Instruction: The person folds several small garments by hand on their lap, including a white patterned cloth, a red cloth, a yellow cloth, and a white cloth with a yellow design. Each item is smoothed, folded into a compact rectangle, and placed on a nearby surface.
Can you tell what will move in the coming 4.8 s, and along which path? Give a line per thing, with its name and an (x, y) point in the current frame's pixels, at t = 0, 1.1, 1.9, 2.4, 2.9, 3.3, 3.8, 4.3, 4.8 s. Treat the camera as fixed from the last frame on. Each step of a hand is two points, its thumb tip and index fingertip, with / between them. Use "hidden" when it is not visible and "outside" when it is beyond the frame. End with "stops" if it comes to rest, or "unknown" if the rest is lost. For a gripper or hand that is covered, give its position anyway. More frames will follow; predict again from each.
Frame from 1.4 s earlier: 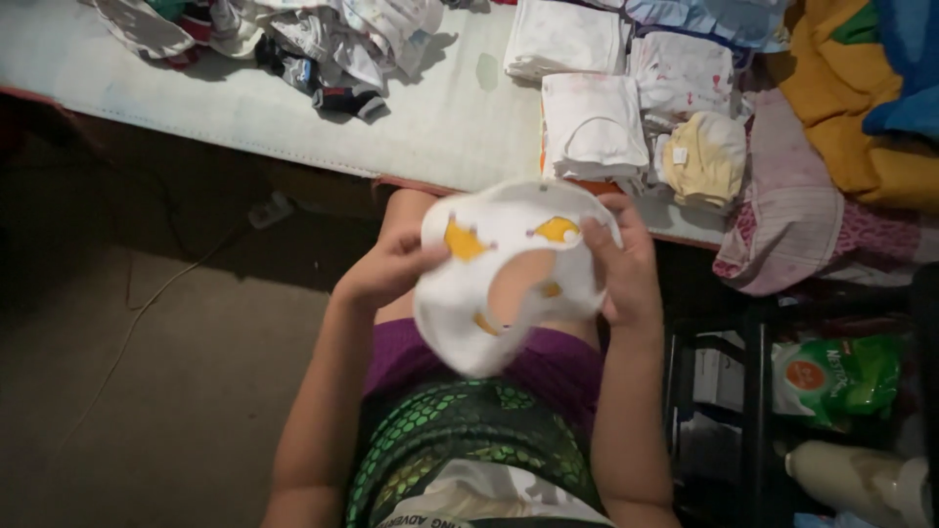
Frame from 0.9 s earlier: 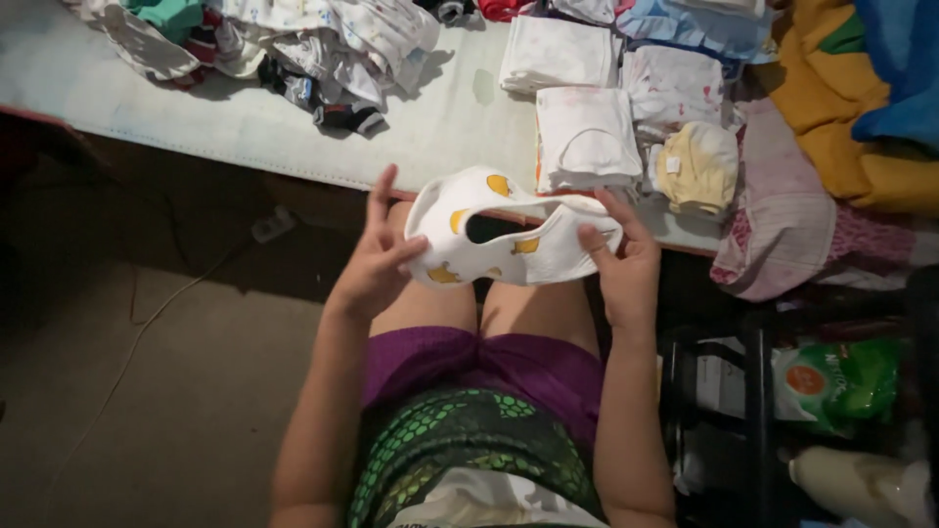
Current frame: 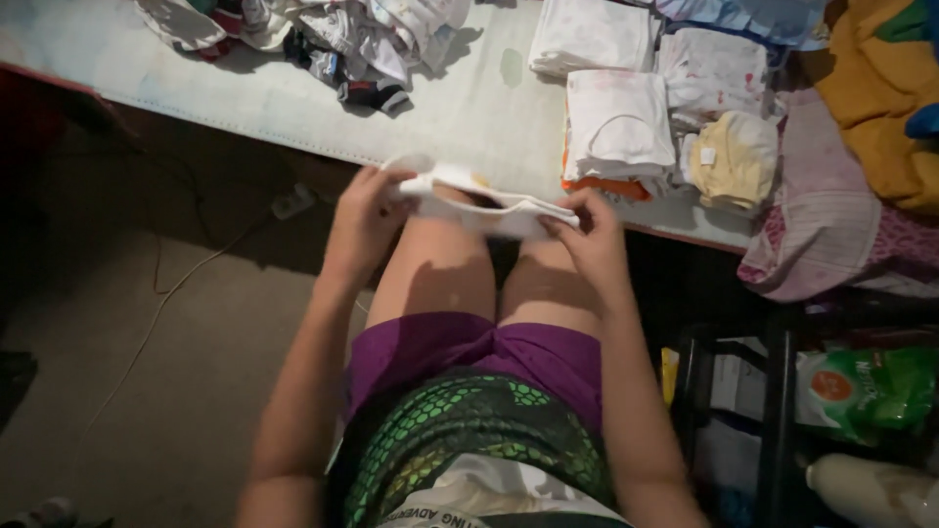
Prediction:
white bib with yellow crowns: (481, 202) (429, 258) (433, 252) (435, 255) (436, 257) (462, 264) (466, 275) (475, 279) (475, 273)
left hand: (415, 208)/(416, 177) (399, 310)/(407, 285) (392, 305)/(407, 289) (395, 306)/(405, 287) (374, 279)/(385, 274) (426, 259)/(435, 262) (474, 263)/(484, 257) (484, 265)/(496, 253) (489, 250)/(494, 226)
right hand: (540, 219)/(555, 209) (438, 276)/(423, 234) (452, 276)/(458, 271) (460, 275)/(463, 273) (417, 304)/(423, 248) (417, 312)/(424, 285) (456, 331)/(449, 305) (506, 262)/(499, 255) (494, 284)/(490, 277)

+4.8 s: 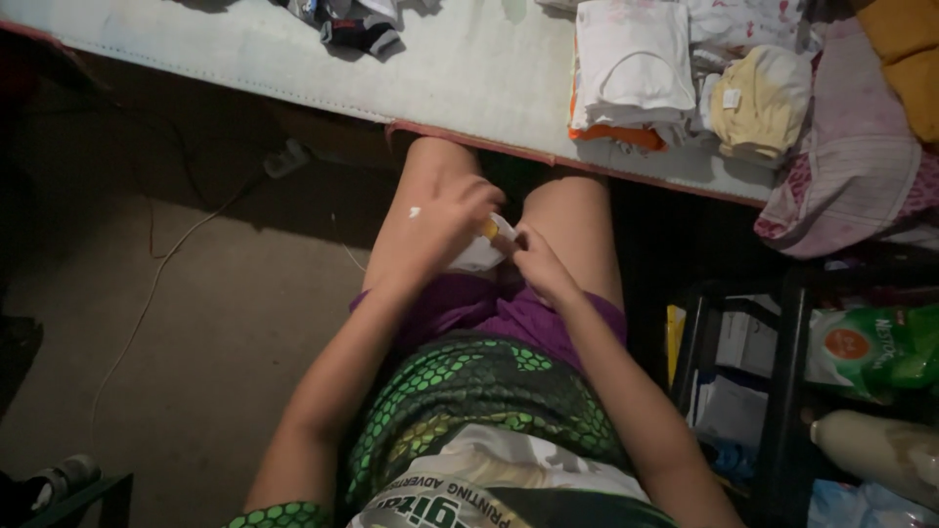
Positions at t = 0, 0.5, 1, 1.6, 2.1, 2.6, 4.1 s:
white bib with yellow crowns: (481, 246) (465, 243) (461, 245) (648, 197) (802, 107) (838, 70) (838, 40)
left hand: (497, 222)/(502, 196) (436, 258)/(425, 239) (428, 243)/(413, 224) (628, 199)/(619, 177) (767, 121)/(747, 128) (804, 87)/(816, 44) (693, 39)/outside
right hand: (501, 258)/(497, 250) (494, 237)/(502, 241) (492, 247)/(510, 219) (654, 192)/(656, 181) (795, 127)/(794, 133) (824, 75)/(825, 83) (715, 26)/outside

